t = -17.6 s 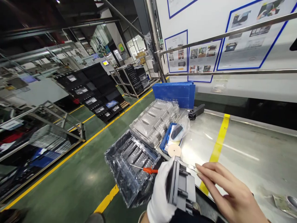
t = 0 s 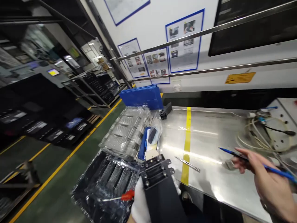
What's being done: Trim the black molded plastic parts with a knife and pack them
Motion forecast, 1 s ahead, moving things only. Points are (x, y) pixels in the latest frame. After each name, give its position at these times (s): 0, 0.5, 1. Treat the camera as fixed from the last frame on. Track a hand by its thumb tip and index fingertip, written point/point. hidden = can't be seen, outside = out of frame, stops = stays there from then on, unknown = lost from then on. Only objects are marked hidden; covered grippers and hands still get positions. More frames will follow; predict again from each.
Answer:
black molded plastic part: (160, 191) (158, 205) (158, 209)
blue pen-like tool: (258, 164) (175, 197) (175, 207)
left hand: (146, 172)/(156, 174) (142, 209)/(142, 192) (148, 208)/(146, 193)
right hand: (240, 159)/(228, 152) (163, 189)/(155, 183) (166, 200)/(158, 195)

